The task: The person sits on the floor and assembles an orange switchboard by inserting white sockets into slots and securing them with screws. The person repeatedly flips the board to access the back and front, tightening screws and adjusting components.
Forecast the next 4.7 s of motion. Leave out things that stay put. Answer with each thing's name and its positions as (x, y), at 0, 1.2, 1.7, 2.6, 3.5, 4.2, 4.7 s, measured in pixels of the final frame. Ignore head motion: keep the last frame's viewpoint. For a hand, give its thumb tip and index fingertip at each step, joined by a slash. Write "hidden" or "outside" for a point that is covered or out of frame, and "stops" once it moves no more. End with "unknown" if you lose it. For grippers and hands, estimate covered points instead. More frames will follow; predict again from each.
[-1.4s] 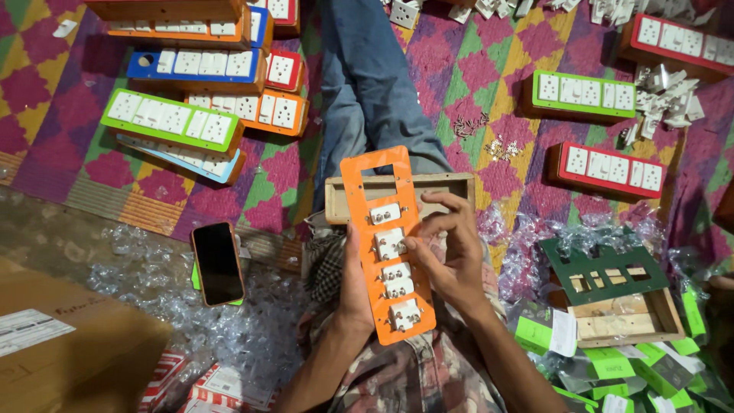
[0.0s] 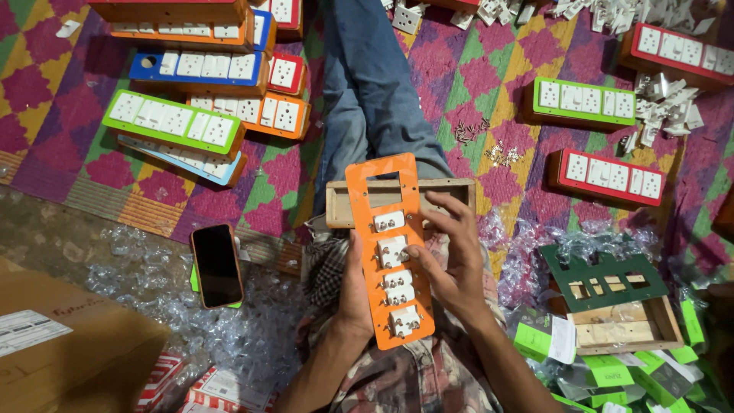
orange switchboard panel with white sockets: (390, 250) (392, 250) (392, 250) (395, 251) (409, 233) (387, 261) (398, 262)
left hand: (348, 232)/(403, 222) (352, 237)/(405, 222) (352, 235)/(403, 222) (355, 236)/(409, 223) (374, 236)/(372, 203) (390, 244)/(381, 226) (402, 245)/(393, 227)
right hand: (409, 248)/(417, 220) (412, 250)/(417, 239) (413, 248)/(420, 217) (414, 247)/(423, 227) (414, 248)/(429, 207) (410, 279)/(410, 232) (502, 137)/(501, 133)

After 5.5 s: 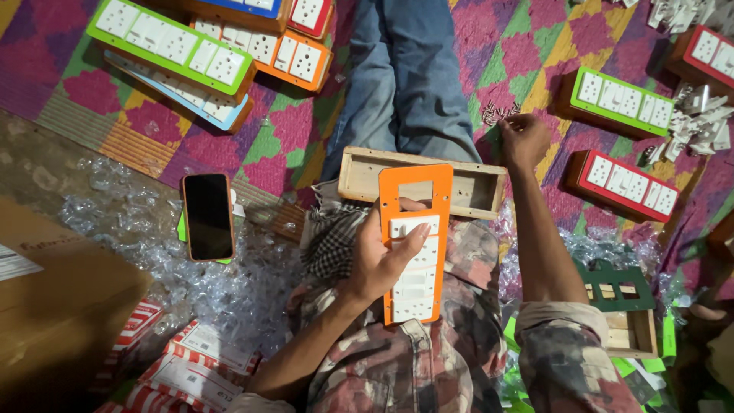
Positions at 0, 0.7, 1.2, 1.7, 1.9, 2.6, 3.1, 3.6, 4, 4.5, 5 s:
orange switchboard panel with white sockets: (414, 247) (417, 245) (459, 216) (476, 204) (473, 205) (438, 232) (424, 245) (426, 249) (430, 248) (419, 241) (437, 241)
left hand: (424, 231)/(418, 211) (429, 232)/(424, 210) (469, 214)/(459, 178) (493, 203)/(482, 165) (491, 203)/(480, 166) (452, 219)/(443, 181) (437, 231)/(431, 211) (439, 236)/(432, 216) (441, 237)/(434, 214) (426, 223)/(417, 192) (429, 267)/(435, 213)
right hand: (499, 116)/(508, 113) (500, 113)/(507, 114) (517, 117)/(527, 117) (536, 121)/(544, 119) (534, 124)/(543, 121) (534, 113)/(543, 109) (489, 238)/(489, 227) (454, 243)/(460, 232) (456, 237)/(475, 230) (426, 260)/(432, 225) (449, 260)/(442, 226)

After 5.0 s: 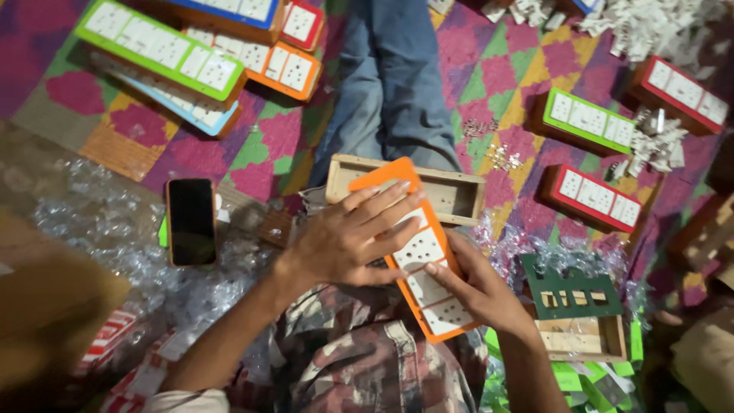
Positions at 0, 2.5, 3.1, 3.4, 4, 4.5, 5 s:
orange switchboard panel with white sockets: (417, 249) (457, 167) (435, 138) (432, 144) (442, 148) stops
left hand: (410, 273)/(416, 221) (413, 181)/(451, 172) (395, 184)/(439, 176) (392, 190)/(437, 181) (404, 182)/(441, 176) (402, 179)/(440, 175) (401, 177)/(438, 170)

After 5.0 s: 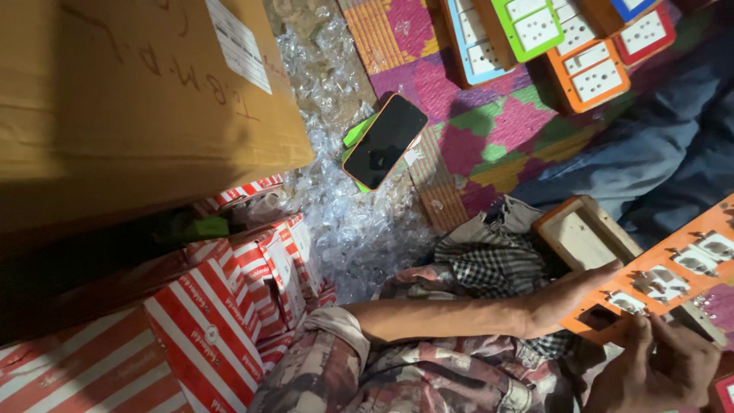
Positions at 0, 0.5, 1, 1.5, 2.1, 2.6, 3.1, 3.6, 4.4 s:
orange switchboard panel with white sockets: (681, 271) (686, 269) (686, 259) (650, 258) (633, 250) (632, 249) (635, 265) (618, 257) (602, 191)
left hand: (612, 262)/(639, 278) (613, 263)/(638, 275) (612, 258)/(648, 268) (573, 259)/(615, 284) (569, 249)/(622, 284) (570, 246)/(626, 284) (566, 267)/(601, 288) (556, 262)/(594, 281) (545, 218)/(597, 235)
right hand: (637, 327)/(647, 333) (641, 326)/(651, 329) (641, 318)/(650, 321) (622, 320)/(643, 316) (597, 314)/(625, 319) (589, 317)/(623, 323) (616, 328)/(639, 326) (615, 333)/(636, 323) (567, 365)/(577, 352)

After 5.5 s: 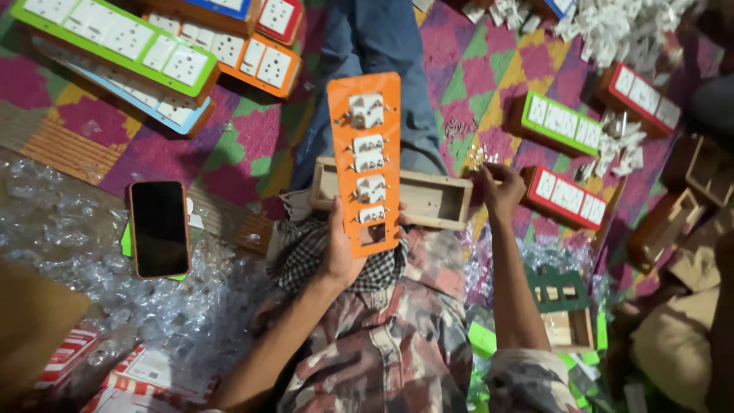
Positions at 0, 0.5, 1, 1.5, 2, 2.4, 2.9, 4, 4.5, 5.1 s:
orange switchboard panel with white sockets: (368, 165) (378, 164) (396, 153) (396, 141) (400, 142) (391, 151) (391, 152) (388, 152) stops
left hand: (334, 197)/(389, 191) (339, 197)/(393, 190) (356, 187)/(397, 176) (359, 179)/(404, 171) (361, 179)/(399, 165) (352, 189)/(396, 180) (354, 189)/(394, 180) (349, 188)/(391, 178) stops
right hand: (484, 158)/(490, 156) (484, 160)/(491, 155) (499, 160)/(517, 144) (514, 164)/(520, 153) (507, 177)/(505, 171) (413, 213)/(415, 205) (403, 205)/(404, 198) (401, 203)/(408, 199) (388, 231)/(400, 210) (385, 230)/(402, 208)

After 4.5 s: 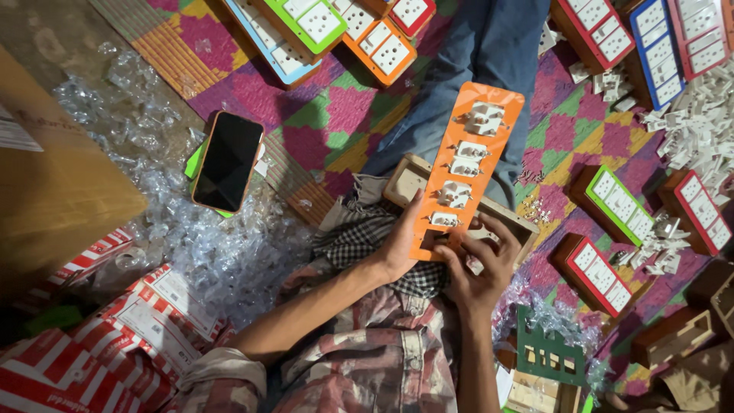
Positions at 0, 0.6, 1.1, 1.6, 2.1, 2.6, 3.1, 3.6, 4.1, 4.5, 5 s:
orange switchboard panel with white sockets: (463, 172) (467, 172) (468, 173) (468, 172) (468, 174) (468, 172) (470, 175) (488, 187) (486, 186) (450, 174) (444, 177)
left hand: (416, 191)/(458, 197) (418, 191)/(460, 196) (419, 191)/(459, 198) (419, 192)/(458, 198) (422, 193)/(459, 198) (420, 193)/(456, 197) (423, 190)/(459, 196) (464, 223)/(459, 185) (456, 227)/(450, 192) (448, 241)/(452, 219) (437, 234)/(445, 219)
right hand: (441, 247)/(462, 231) (442, 245)/(467, 231) (442, 243)/(463, 235) (443, 243)/(467, 228) (444, 240)/(469, 234) (442, 239)/(469, 228) (446, 230)/(470, 227) (489, 243)/(503, 216) (490, 245)/(506, 220) (442, 259)/(451, 255) outside

